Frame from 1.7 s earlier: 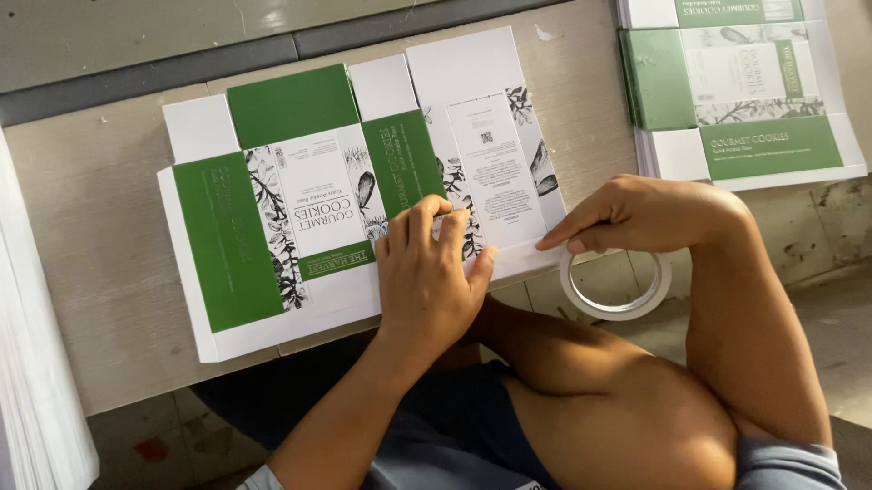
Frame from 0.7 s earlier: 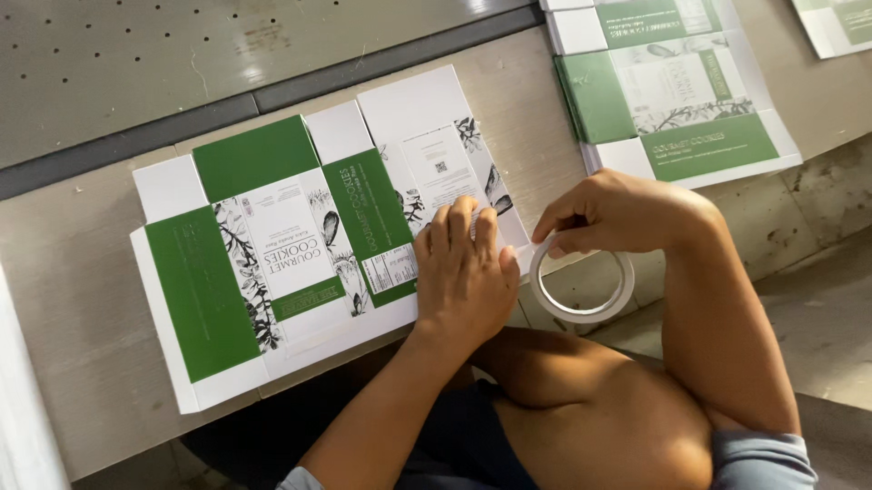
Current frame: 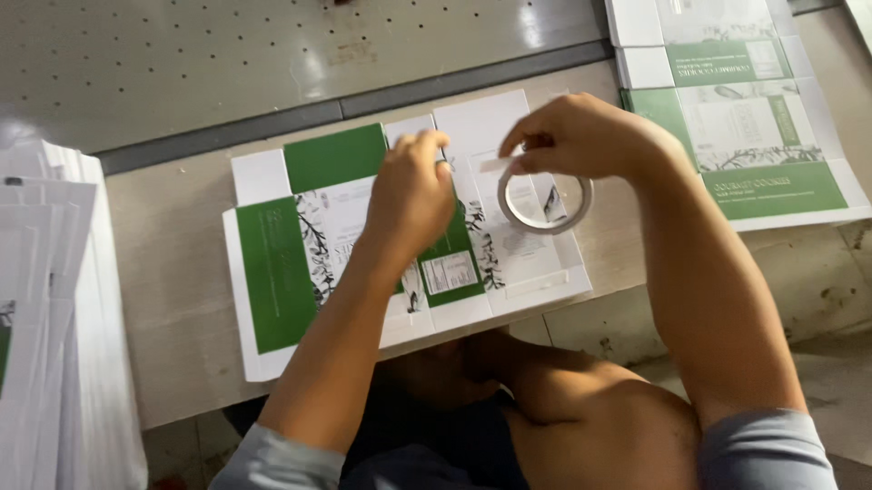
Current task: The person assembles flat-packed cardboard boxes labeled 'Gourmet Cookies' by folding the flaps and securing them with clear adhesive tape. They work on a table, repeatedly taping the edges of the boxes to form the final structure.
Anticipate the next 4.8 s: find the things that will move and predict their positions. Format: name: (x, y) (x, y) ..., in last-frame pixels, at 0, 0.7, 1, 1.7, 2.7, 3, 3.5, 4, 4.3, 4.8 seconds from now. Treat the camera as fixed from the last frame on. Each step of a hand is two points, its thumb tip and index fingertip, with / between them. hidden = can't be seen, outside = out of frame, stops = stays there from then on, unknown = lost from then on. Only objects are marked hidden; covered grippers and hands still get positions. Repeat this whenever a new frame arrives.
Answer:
roll of white tape: (545, 189) (522, 154) (521, 154) (555, 150) (567, 148) (570, 168) (605, 198) (506, 223) (345, 254) (296, 311)
left hand: (437, 170)/(447, 148) (445, 142)/(429, 141) (462, 146)/(429, 140) (459, 146)/(430, 138) (507, 136)/(477, 114) (509, 132)/(475, 109) (454, 144)/(487, 128) (275, 303)/(272, 269) (234, 384)/(221, 356) (246, 382)/(216, 357)
right hand: (515, 166)/(506, 162) (491, 137)/(479, 146) (487, 140)/(483, 147) (503, 139)/(537, 134) (557, 132)/(553, 120) (567, 149)/(557, 148) (593, 170)/(571, 161) (485, 203)/(470, 197) (319, 263)/(327, 260) (238, 335)/(252, 337)

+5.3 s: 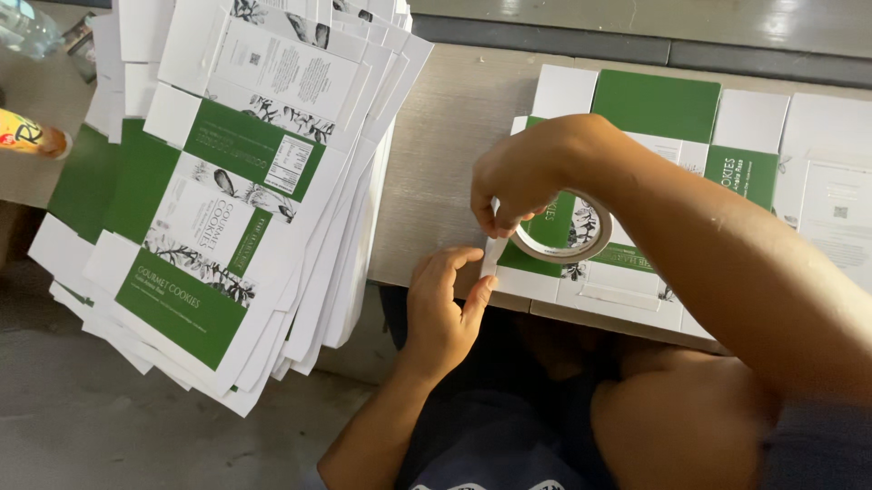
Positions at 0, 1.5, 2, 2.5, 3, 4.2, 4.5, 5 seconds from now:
roll of white tape: (560, 223) (567, 131) (566, 138) (564, 142) (562, 145) (555, 130) (556, 78) (466, 157)
left hand: (494, 277)/(479, 251) (491, 276)/(495, 263) (491, 277)/(493, 266) (489, 277)/(493, 265) (489, 278)/(494, 266) (504, 189)/(517, 136) (498, 191)/(514, 143) (513, 172)/(507, 167)
right hand: (502, 229)/(501, 235) (515, 152)/(530, 139) (515, 136)/(551, 127) (512, 134)/(543, 123) (511, 134)/(541, 125) (530, 89)/(528, 102) (479, 100)/(479, 116) (433, 104)/(423, 113)

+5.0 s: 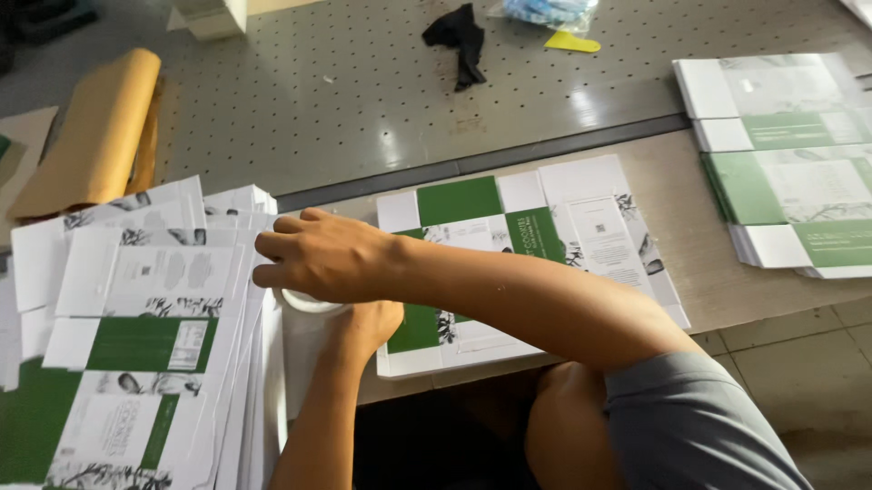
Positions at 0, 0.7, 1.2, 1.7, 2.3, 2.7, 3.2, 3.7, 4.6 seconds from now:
roll of white tape: (316, 290) (443, 315) (553, 326) (571, 342) (575, 351) (547, 362) (515, 386) (510, 385) (578, 366)
flat green and white cookie box: (507, 267) (507, 267) (507, 267) (508, 271) (124, 315) (154, 380) (157, 374) stops
left hand: (383, 283)/(379, 281) (417, 294)/(370, 254) (400, 320)/(357, 303) (392, 322)/(376, 291) outside outside (435, 350)/(433, 337) (453, 350)/(434, 340) (457, 349)/(436, 338)
right hand: (276, 265)/(272, 273) (422, 283)/(414, 288) (538, 291)/(518, 294) (565, 307)/(542, 312) (584, 327)/(549, 322) (535, 334)/(517, 334) (486, 344)/(488, 357) (484, 345)/(486, 355) (536, 347)/(508, 352)

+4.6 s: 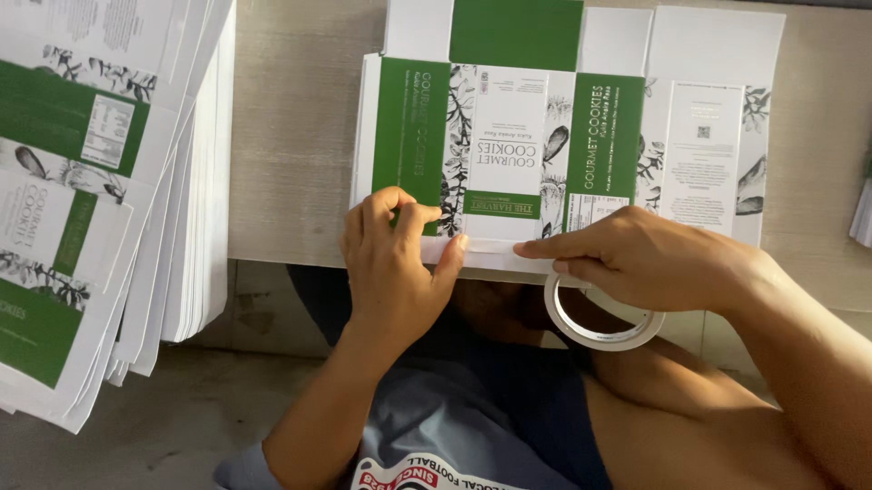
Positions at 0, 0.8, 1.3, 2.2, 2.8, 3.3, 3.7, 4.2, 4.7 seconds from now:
roll of white tape: (604, 299) (606, 309) (686, 408) (771, 310) (742, 316) (734, 319) (816, 313) (803, 323) (808, 324)
left hand: (458, 237)/(434, 217) (514, 241)/(501, 198) (535, 239)/(504, 199) (633, 244)/(672, 212) (636, 247)/(666, 210) (654, 249)/(668, 210) (664, 254)/(667, 210) (661, 255)/(670, 212) (723, 266)/(736, 213)
right hand: (560, 263)/(519, 256) (579, 279)/(567, 256) (614, 339)/(611, 357) (744, 284)/(723, 263) (715, 272)/(695, 268) (707, 274)/(689, 274) (764, 286)/(717, 273) (752, 285)/(708, 274) (781, 297)/(757, 271)

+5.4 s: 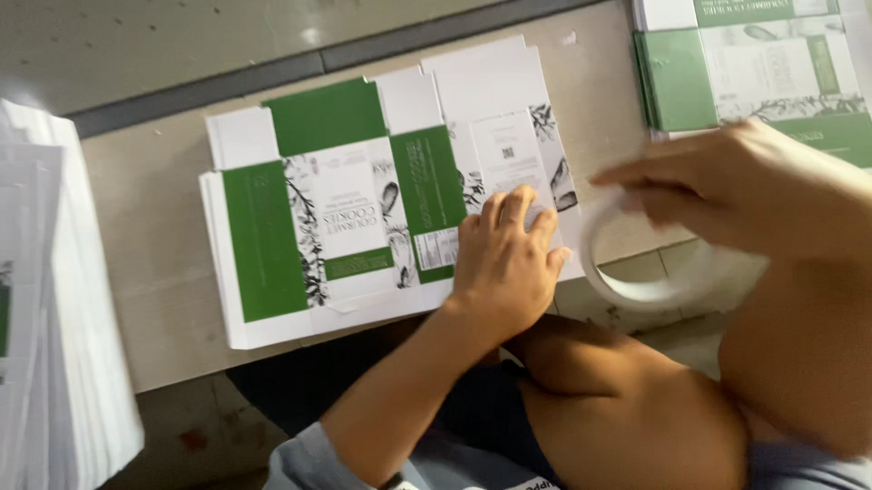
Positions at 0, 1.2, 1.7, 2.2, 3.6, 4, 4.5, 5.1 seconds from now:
roll of white tape: (651, 249) (533, 125) (580, 110) (579, 113) (595, 149) (580, 114) (556, 54) (586, 64)
left hand: (562, 250)/(545, 218) (453, 102)/(448, 95) (459, 107)/(450, 92) (458, 106)/(448, 90) (523, 93)/(486, 47) (483, 91)/(491, 55) (468, 91)/(469, 49) (458, 98)/(462, 44)
right hand: (632, 203)/(593, 185) (494, 100)/(491, 108) (521, 93)/(551, 95) (520, 104)/(554, 98) (582, 121)/(569, 125) (586, 77)/(566, 66) (596, 25)/(593, 23) (619, 43)/(632, 20)

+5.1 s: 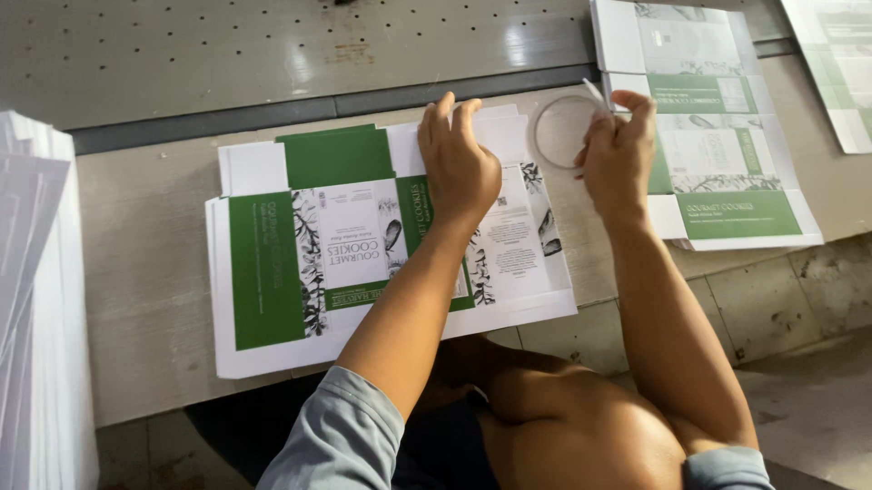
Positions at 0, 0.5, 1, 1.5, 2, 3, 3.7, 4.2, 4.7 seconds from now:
roll of white tape: (572, 132) (483, 200) (483, 198) (553, 215) (454, 327) (378, 361) (493, 331) (512, 341) (512, 339)
flat green and white cookie box: (394, 240) (394, 240) (380, 251) (321, 169) (349, 169) stops
left hand: (462, 150)/(470, 105) (357, 164)/(329, 131) (205, 269)/(199, 242) (301, 329)/(285, 304) (320, 389)/(337, 356) (294, 328)/(290, 319) (315, 325)/(288, 315) stops
right hand: (600, 118)/(610, 102) (511, 174)/(514, 156) (511, 173)/(510, 152) (594, 197)/(586, 173) (448, 308)/(430, 297) (342, 322)/(340, 323) (469, 314)/(434, 310) (482, 309)/(448, 311) (480, 308)/(448, 309)

